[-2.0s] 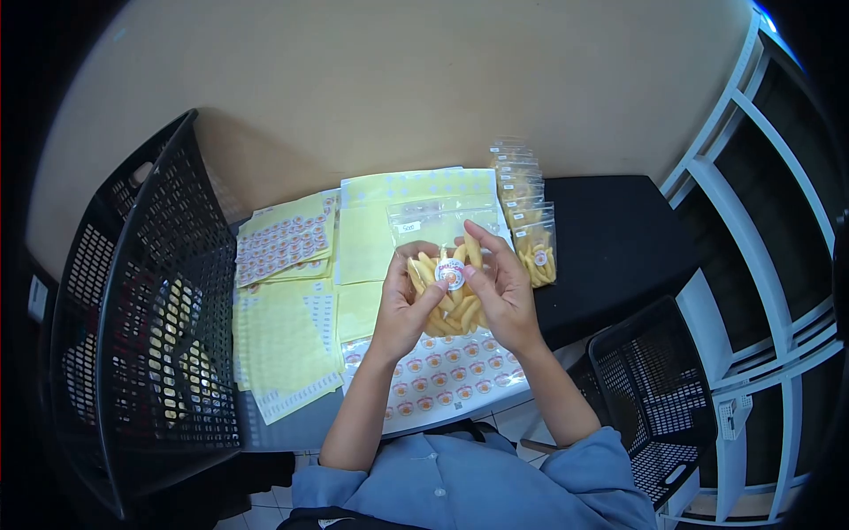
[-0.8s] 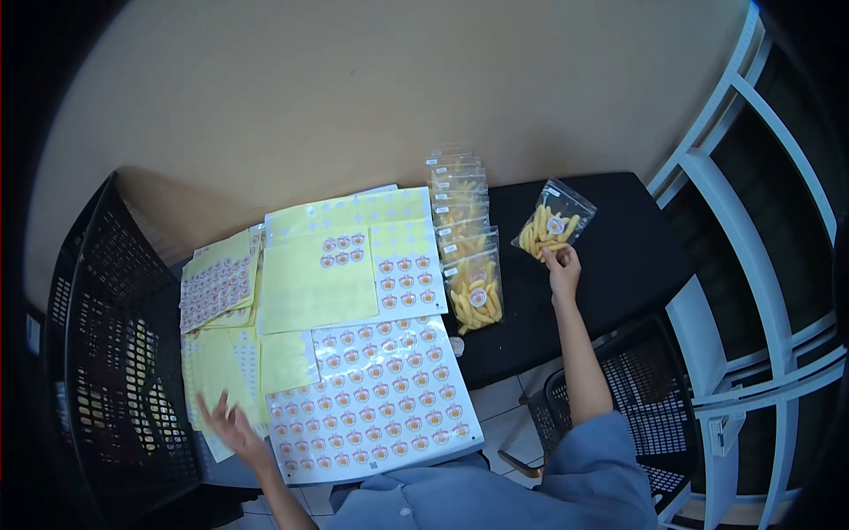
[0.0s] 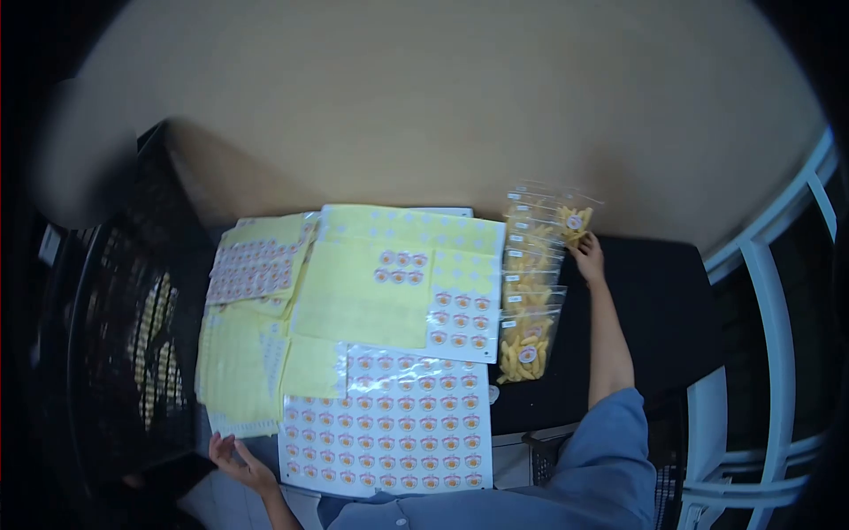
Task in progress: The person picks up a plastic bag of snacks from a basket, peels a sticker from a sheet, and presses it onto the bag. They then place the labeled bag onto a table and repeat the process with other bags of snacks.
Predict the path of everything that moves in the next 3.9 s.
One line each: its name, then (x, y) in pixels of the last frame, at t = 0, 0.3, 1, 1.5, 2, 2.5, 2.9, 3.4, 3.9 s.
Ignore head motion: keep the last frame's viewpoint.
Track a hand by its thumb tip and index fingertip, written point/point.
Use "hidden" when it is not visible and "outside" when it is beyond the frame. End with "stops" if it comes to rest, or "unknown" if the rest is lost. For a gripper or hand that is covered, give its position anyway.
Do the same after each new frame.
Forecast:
clear bag of yellow snack sticks: hidden hidden (166, 374) (166, 374) (168, 380) (162, 366) (117, 345) hidden (205, 379)
left hand: (235, 443)/(217, 435) (238, 448)/(217, 441) (172, 493)/(161, 489) (169, 506)/(160, 505) (164, 492)/(156, 491) (167, 491)/(160, 488) (160, 491)/(152, 488) (188, 493)/(181, 480) (203, 473)/(171, 423)
right hand: (569, 248)/(585, 231) (610, 238)/(624, 230) unknown

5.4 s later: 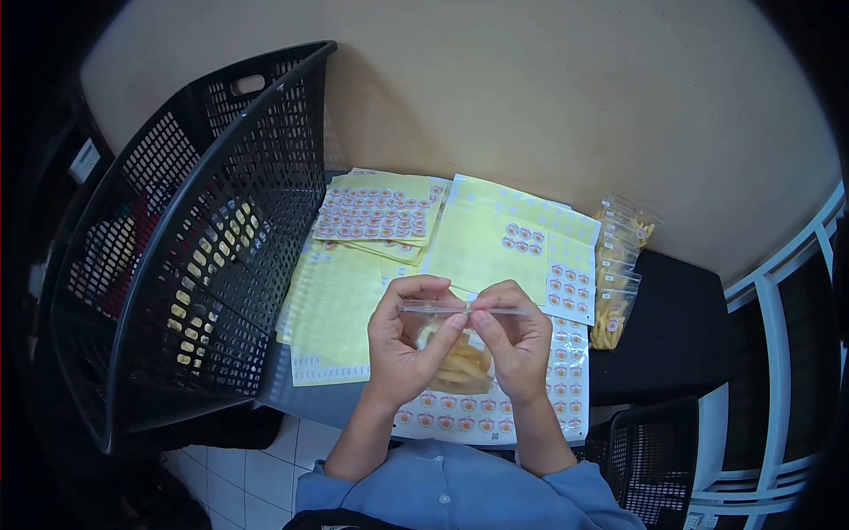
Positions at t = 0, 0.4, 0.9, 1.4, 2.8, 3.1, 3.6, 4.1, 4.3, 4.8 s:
clear bag of yellow snack sticks: (458, 351) (435, 342) (421, 345) (418, 350) (450, 330) (468, 310) (448, 319) (420, 328) (428, 323) (444, 313)
left hand: (460, 319)/(444, 282) (441, 311)/(415, 266) (425, 314)/(397, 279) (420, 319)/(389, 281) (447, 304)/(396, 251) (428, 290)/(385, 245) (424, 294)/(393, 253) (412, 313)/(374, 263) (423, 309)/(389, 261) (423, 290)/(412, 263)
right hand: (470, 318)/(475, 307) (448, 315)/(452, 305) (434, 315)/(439, 311) (427, 319)/(433, 312) (488, 302)/(481, 297) (521, 292)/(508, 289) (464, 304)/(466, 294) (432, 317)/(435, 313) (435, 312)/(438, 308) (480, 301)/(484, 285)

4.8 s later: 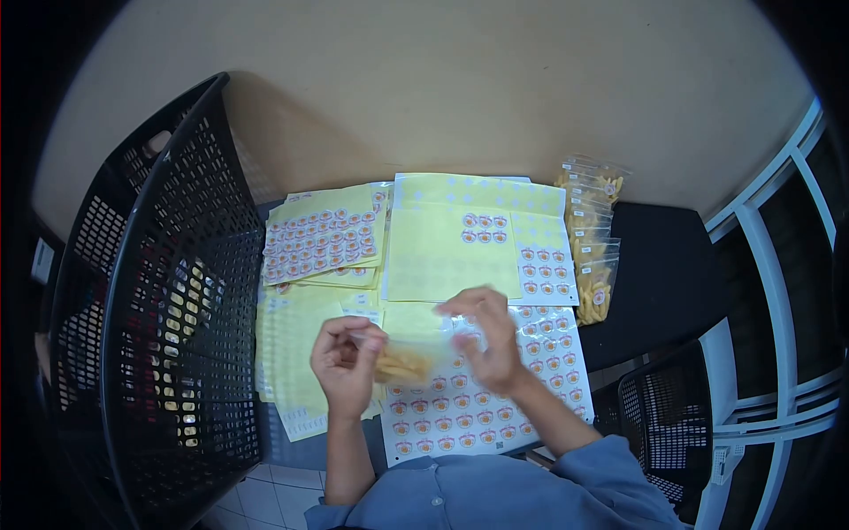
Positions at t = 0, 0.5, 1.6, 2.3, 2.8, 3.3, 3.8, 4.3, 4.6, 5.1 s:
clear bag of yellow snack sticks: (409, 358) (422, 282) (427, 286) (428, 285) (427, 286) (429, 284) (468, 270) (409, 292) (382, 306) (395, 327)
round logo sticker: (468, 236) (468, 236) (474, 238) (479, 236) (481, 232) (493, 209) (536, 201) (511, 221) (484, 279) (407, 332)
left hand: (380, 337)/(359, 311) (436, 235)/(443, 234) (431, 235)/(443, 235) (431, 234)/(443, 235) (432, 235)/(441, 235) (432, 233)/(442, 233) (428, 215)/(418, 203) (419, 324)/(402, 280) (394, 330)/(374, 296) (401, 351)/(382, 309)
right hand: (445, 335)/(445, 316) (470, 233)/(465, 230) (478, 239)/(480, 233) (491, 235)/(482, 231) (495, 232)/(488, 231) (499, 224)/(494, 219) (476, 283)/(534, 211) (469, 287)/(511, 236) (481, 290)/(489, 280) (428, 313)/(402, 283)

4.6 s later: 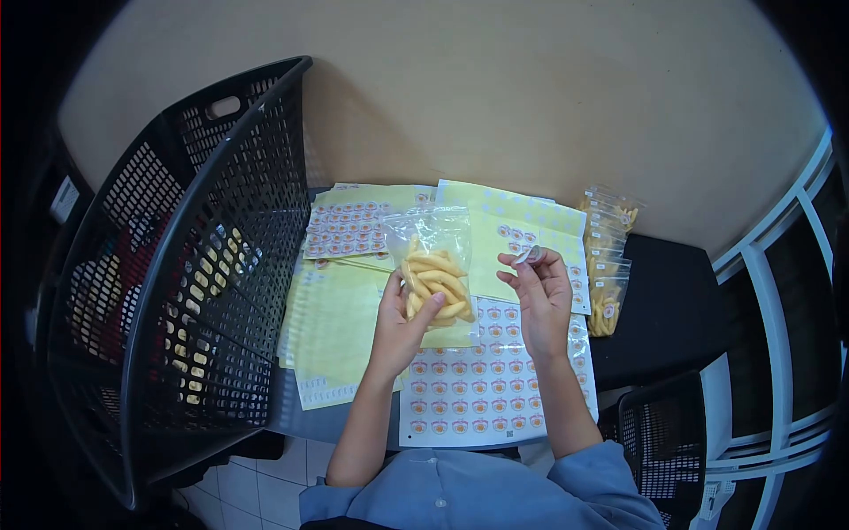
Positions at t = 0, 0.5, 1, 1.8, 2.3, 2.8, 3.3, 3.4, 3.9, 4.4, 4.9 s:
clear bag of yellow snack sticks: (432, 273) (441, 292) (440, 294) (441, 290) (462, 307) (454, 319) (327, 286) (329, 289) (332, 296) stops
round logo sticker: (524, 254) (460, 286) (450, 294) (445, 291) (467, 317) (460, 328) (325, 284) (325, 288) stops
left hand: (442, 293)/(425, 265) (445, 311)/(430, 278) (447, 315)/(433, 279) (451, 315)/(434, 281) (463, 303)/(457, 288) (457, 313)/(454, 301) (316, 271)/(322, 264) (315, 274)/(324, 266) (322, 281)/(331, 278) (325, 280)/(335, 283) (325, 281)/(336, 282)
right hand: (521, 263)/(527, 257) (479, 272)/(462, 245) (457, 272)/(436, 225) (459, 284)/(471, 236) (476, 314)/(525, 259) (467, 337)/(516, 287) (352, 385)/(349, 361) (327, 392)/(320, 366) (320, 388)/(320, 366) (324, 383)/(322, 372) (321, 387)/(320, 373)

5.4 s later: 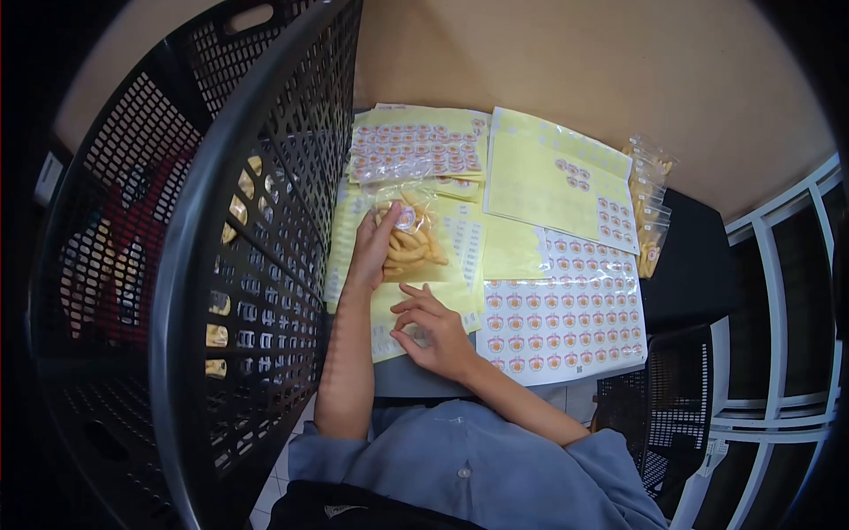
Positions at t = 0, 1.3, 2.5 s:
clear bag of yellow snack sticks: (406, 223) (644, 259) (669, 267)
small white label sticker: (397, 330) (656, 240) (670, 246)
left hand: (396, 206)/(402, 206) (637, 278)/(640, 229) (665, 287)/(663, 239)
right hand: (399, 332)/(402, 327) (657, 245)/(672, 199) (673, 247)/(679, 212)

